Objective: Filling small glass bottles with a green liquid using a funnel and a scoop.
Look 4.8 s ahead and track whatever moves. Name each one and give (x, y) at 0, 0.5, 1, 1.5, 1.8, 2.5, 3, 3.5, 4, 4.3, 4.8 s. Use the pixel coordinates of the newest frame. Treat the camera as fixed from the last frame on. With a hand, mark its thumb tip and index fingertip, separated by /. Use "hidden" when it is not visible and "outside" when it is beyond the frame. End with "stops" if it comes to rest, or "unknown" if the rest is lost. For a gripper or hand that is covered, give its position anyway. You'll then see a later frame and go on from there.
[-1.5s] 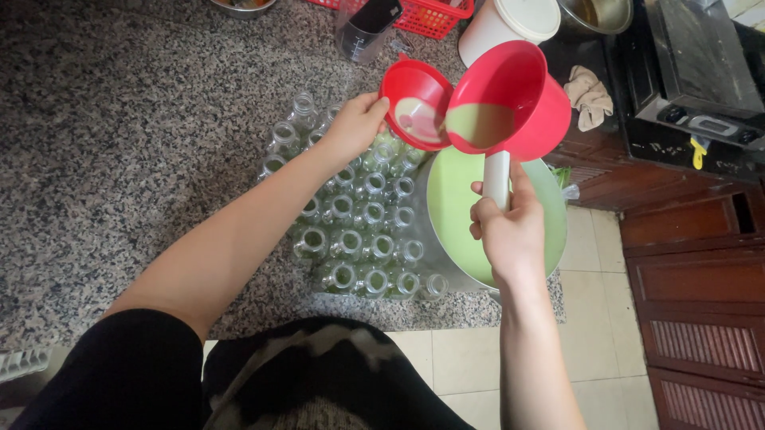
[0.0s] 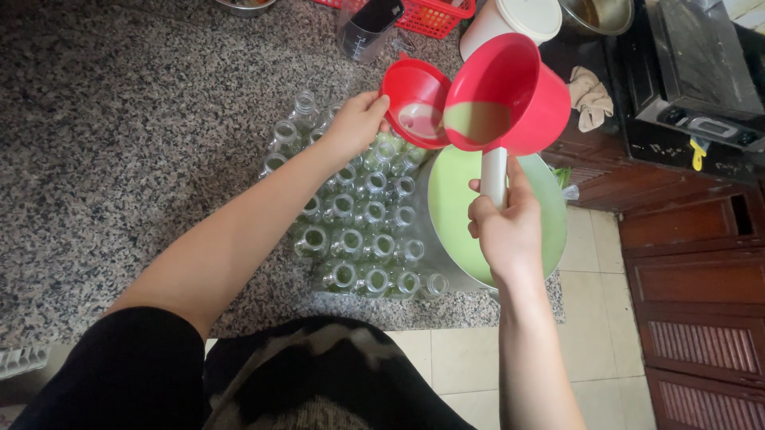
red scoop with white handle: (507, 99) (504, 99) (505, 96) (505, 95) (505, 94) (503, 91) (504, 91) (503, 94) (506, 105) (535, 130) (545, 155)
left hand: (386, 95)/(387, 99) (390, 99)/(392, 102) (390, 99)/(393, 104) (390, 99)/(393, 104) (389, 99)/(392, 102) (391, 99)/(391, 102) (389, 100)/(391, 105) (388, 100)/(390, 104) (382, 101)/(386, 108) (374, 95)/(381, 106) (364, 98)/(373, 101)
right hand: (482, 205)/(514, 163) (481, 204)/(511, 163) (481, 204)/(513, 160) (482, 204)/(512, 160) (480, 204)/(510, 161) (479, 203)/(508, 159) (479, 203)/(509, 158) (478, 205)/(507, 162) (492, 205)/(516, 167) (512, 221)/(532, 191) (519, 242)/(529, 206)

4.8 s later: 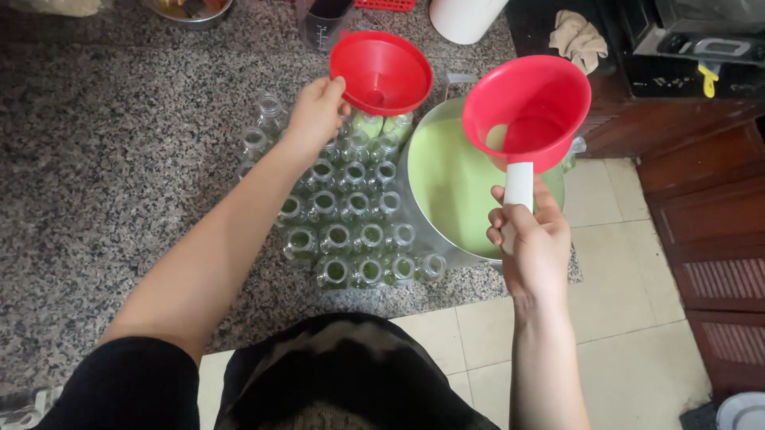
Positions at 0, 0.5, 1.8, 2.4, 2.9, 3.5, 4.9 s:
red plastic funnel: (381, 74) (383, 74) (400, 119) stops
red scoop with white handle: (526, 115) (525, 123) (468, 174) (504, 174) (511, 122) (503, 112) (505, 106)
left hand: (337, 82)/(349, 84) (339, 83)/(353, 84) (359, 122)/(365, 123) (362, 122)/(367, 124) (362, 122)/(376, 121) (365, 118)/(379, 125) (366, 118)/(379, 127)
right hand: (508, 210)/(517, 171) (507, 218)/(514, 178) (472, 235)/(475, 206) (536, 244)/(531, 216) (527, 218)/(525, 178) (519, 209)/(517, 164) (518, 206)/(517, 160)

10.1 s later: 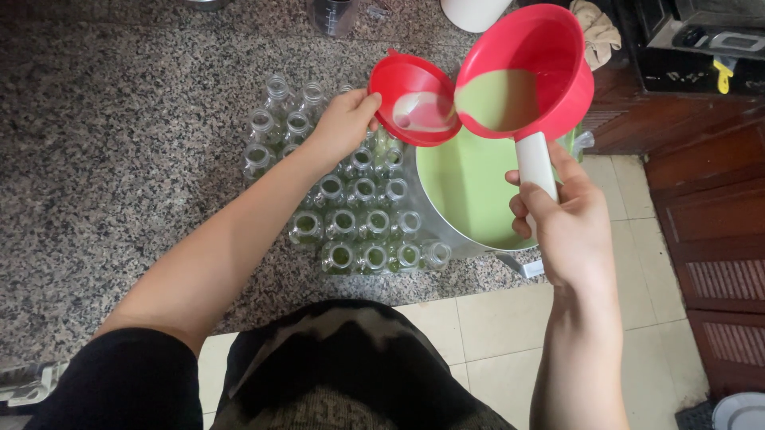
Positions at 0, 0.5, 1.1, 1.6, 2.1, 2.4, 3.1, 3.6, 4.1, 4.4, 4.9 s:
red scoop with white handle: (524, 76) (524, 74) (522, 74) (521, 73) (521, 73) (522, 73) (518, 72) (519, 71) (517, 71) (517, 72) (559, 91)
right hand: (528, 189)/(535, 139) (527, 188)/(533, 136) (524, 188)/(531, 136) (521, 187)/(529, 135) (520, 190)/(528, 136) (519, 190)/(528, 134) (517, 190)/(526, 136) (517, 190)/(525, 134) (516, 191)/(523, 135) (522, 188)/(526, 137) (550, 191)/(554, 151)

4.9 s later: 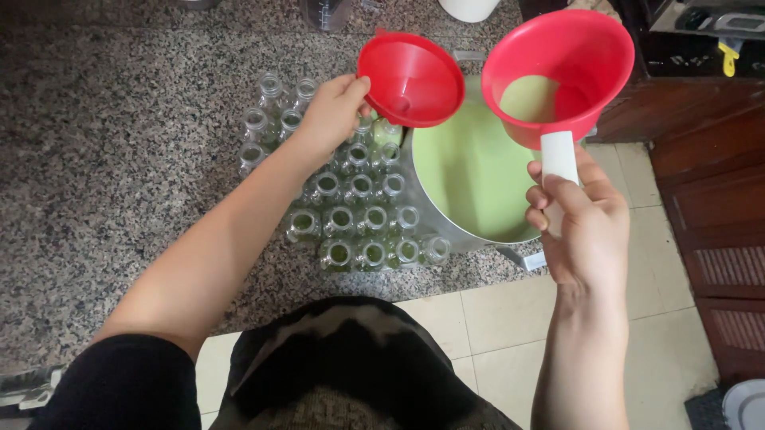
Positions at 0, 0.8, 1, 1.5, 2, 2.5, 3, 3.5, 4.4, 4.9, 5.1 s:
red plastic funnel: (411, 80) (404, 84) (403, 83) (404, 79) (410, 90) (411, 93) (411, 93) (408, 84) (400, 77) (371, 82) (374, 92)
red scoop with white handle: (556, 81) (554, 81) (551, 82) (552, 82) (531, 65) (521, 67) (519, 65) (547, 71) (551, 71) (537, 63) (507, 53)
left hand: (363, 83)/(375, 92) (355, 88)/(366, 99) (353, 88)/(361, 102) (353, 87)/(363, 102) (364, 94)/(379, 92) (370, 89)/(381, 98) (371, 91)/(379, 100) (360, 89)/(372, 99) (350, 85)/(365, 93) (322, 89)/(337, 99) (327, 98)/(342, 98)
right hand: (549, 184)/(553, 143) (545, 183)/(549, 145) (543, 183)/(549, 144) (541, 184)/(549, 144) (521, 184)/(537, 135) (510, 185)/(538, 139) (515, 179)/(539, 137) (535, 177)/(542, 136) (535, 179)/(545, 133) (523, 176)/(532, 129) (499, 185)/(521, 128)

